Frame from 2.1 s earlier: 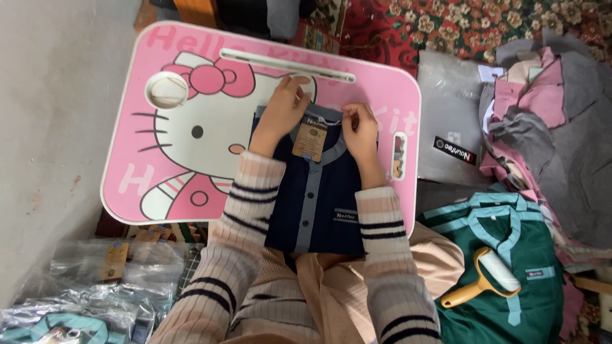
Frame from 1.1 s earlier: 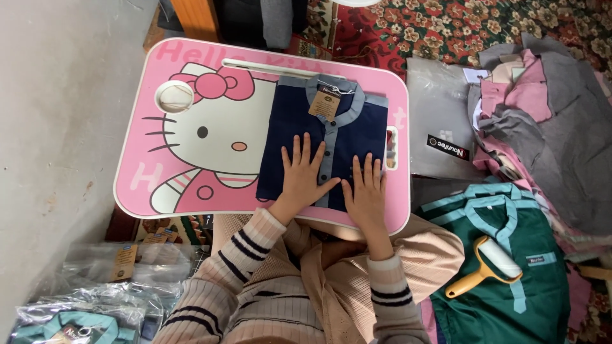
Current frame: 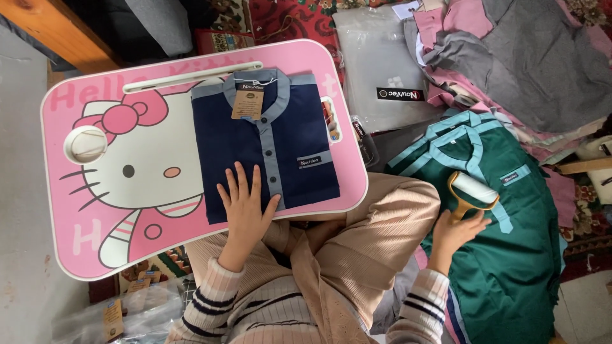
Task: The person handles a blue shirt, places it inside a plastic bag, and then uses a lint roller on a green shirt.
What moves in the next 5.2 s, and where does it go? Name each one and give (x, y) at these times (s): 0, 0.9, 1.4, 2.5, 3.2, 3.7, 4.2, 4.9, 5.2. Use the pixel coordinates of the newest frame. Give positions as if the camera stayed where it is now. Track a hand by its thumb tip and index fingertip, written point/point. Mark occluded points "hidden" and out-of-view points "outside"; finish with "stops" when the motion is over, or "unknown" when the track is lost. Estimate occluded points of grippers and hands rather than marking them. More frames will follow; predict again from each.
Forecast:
navy blue folded shirt: (265, 145) (265, 145) (265, 145) (265, 145) (285, 141) (302, 161) (281, 178) (286, 180) (287, 179)
clear plastic bag with black label: (384, 69) (384, 69) (385, 68) (249, 170) (226, 176) (225, 148) (232, 154) (209, 153) (204, 149)
left hand: (281, 195)/(257, 166) (278, 192)/(264, 165) (278, 191)/(265, 164) (238, 225)/(222, 205) (195, 223)/(192, 210) (162, 144)/(104, 111) (322, 230)/(307, 173) (244, 199)/(256, 182) (231, 196)/(242, 185)
right hand: (445, 213)/(483, 209) (378, 111)/(394, 97) (397, 103)/(395, 102) (278, 186)/(265, 174) (307, 89)/(304, 68) (365, 172)/(370, 153) (316, 260)/(327, 226) (302, 239)/(289, 226) (292, 221)/(278, 215)

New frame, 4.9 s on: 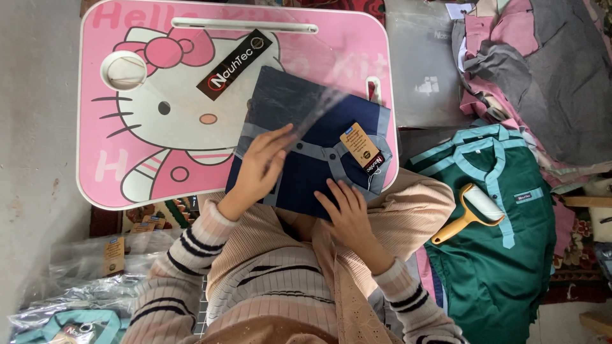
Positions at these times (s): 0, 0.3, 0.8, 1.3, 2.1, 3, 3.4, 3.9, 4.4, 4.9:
navy blue folded shirt: (311, 148) (313, 147) (318, 114) (339, 140) (383, 191) (358, 168) (354, 121) (336, 93) (325, 108) (322, 110)
clear plastic bag with black label: (268, 91) (267, 85) (254, 76) (256, 85) (283, 90) (304, 118) (343, 118) (319, 97) (311, 105) (313, 106)
left hand: (282, 151)/(297, 137) (272, 144)/(285, 135) (212, 115)/(225, 116) (249, 160)/(253, 135) (285, 154)/(287, 137) (336, 188)/(347, 156) (373, 217)/(389, 188) (355, 199)/(369, 170) (349, 215)/(364, 188) (361, 209)/(372, 180)
right hand: (321, 206)/(314, 190) (318, 186)/(306, 177) (335, 115)/(341, 103) (341, 149)/(358, 136) (405, 211)/(413, 218) (364, 189)/(376, 194) (357, 145)/(369, 139) (304, 126)/(337, 71) (288, 161)/(295, 130) (328, 121)/(329, 99)

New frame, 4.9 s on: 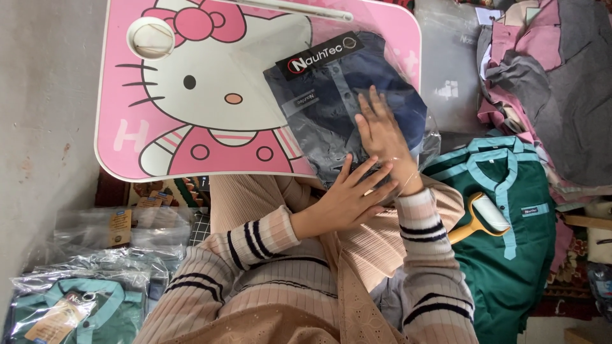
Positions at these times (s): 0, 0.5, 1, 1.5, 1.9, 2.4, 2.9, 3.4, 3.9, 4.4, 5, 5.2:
navy blue folded shirt: (346, 105) (332, 95) (334, 84) (330, 85) (323, 111) (329, 118) (327, 121) (329, 124) (339, 91) (365, 89) (381, 103) (374, 107)
clear plastic bag with black label: (346, 100) (336, 97) (340, 94) (337, 90) (326, 104) (332, 112) (329, 113) (331, 117) (341, 80) (368, 81) (382, 99) (377, 106)
left hand: (385, 210)/(400, 181) (374, 211)/(388, 185) (351, 186)/(359, 137) (309, 93)/(290, 54) (324, 148)/(324, 127) (311, 106)/(296, 80) (328, 44)/(320, 20) (286, 27)/(277, 17) outside outside (332, 36)/outside (361, 40)/outside
right hand: (356, 118)/(359, 95) (332, 95)/(344, 65) (352, 92)/(355, 65) (432, 182)/(439, 158) (365, 147)/(378, 116) (380, 99)/(394, 79) (371, 47)/(389, 31) (416, 63)/(419, 56) (446, 50)/(450, 33) (475, 72)/(499, 41) (469, 76)/(467, 77) (461, 80)/(462, 77)

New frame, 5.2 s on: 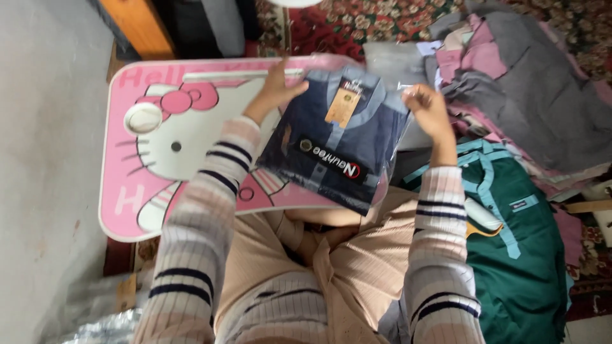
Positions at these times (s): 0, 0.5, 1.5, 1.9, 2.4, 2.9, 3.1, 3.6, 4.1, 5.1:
navy blue folded shirt: (337, 136) (337, 140) (328, 136) (326, 145) (319, 129) (313, 132) stops
clear plastic bag with black label: (338, 134) (340, 135) (330, 127) (327, 141) (319, 126) (313, 132) stops
left hand: (311, 85)/(286, 59) (323, 62)/(303, 59) (284, 38)/(288, 35) (295, 105)/(287, 79) (275, 58)/(256, 56) (309, 83)/(288, 65) (312, 86)/(291, 70) (311, 87)/(291, 70) stops
right hand: (402, 99)/(402, 96) (410, 107)/(411, 103) (410, 112)/(429, 84) (402, 121)/(413, 117) (391, 77)/(397, 68) (324, 81)/(341, 66) (322, 87)/(340, 74) (321, 88)/(338, 73) (321, 89)/(338, 73) (335, 94)/(351, 76)

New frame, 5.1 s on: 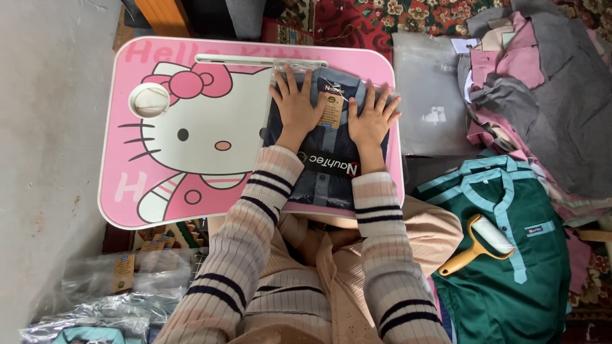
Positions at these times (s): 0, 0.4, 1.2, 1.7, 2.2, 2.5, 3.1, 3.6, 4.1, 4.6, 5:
navy blue folded shirt: (327, 139) (327, 139) (288, 169) (186, 243) outside outside outside outside hidden hidden hidden
clear plastic bag with black label: (327, 137) (327, 137) (285, 169) (179, 249) outside outside outside outside hidden hidden hidden
left hand: (326, 92)/(307, 67) (276, 108)/(259, 92) (235, 161)/(221, 153) (133, 239)/(126, 237) outside outside (301, 275)/(304, 273) (317, 242)/(309, 230) (304, 237)/(282, 243) (307, 243)/(304, 230) (319, 241)/(314, 229)
right hand: (351, 97)/(371, 79) (393, 136)/(403, 120) (348, 190)/(381, 166) (263, 242)/(255, 216) outside outside (316, 218)/(320, 207) (309, 233)/(318, 240) (299, 237)/(305, 243) (367, 233)/(360, 237) (428, 174)/(425, 168)

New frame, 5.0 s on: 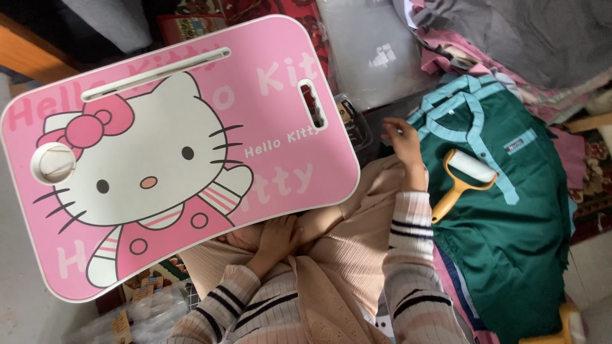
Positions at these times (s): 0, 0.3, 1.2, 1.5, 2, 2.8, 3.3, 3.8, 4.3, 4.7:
right hand: (388, 125)/(384, 119) (385, 118)/(386, 109) (439, 151)/(437, 130) (429, 149)/(421, 131) (426, 154)/(414, 142) (425, 161)/(417, 153) (417, 150)/(419, 144) (414, 145)/(418, 147) (438, 140)/(434, 139) (414, 147)/(414, 146)

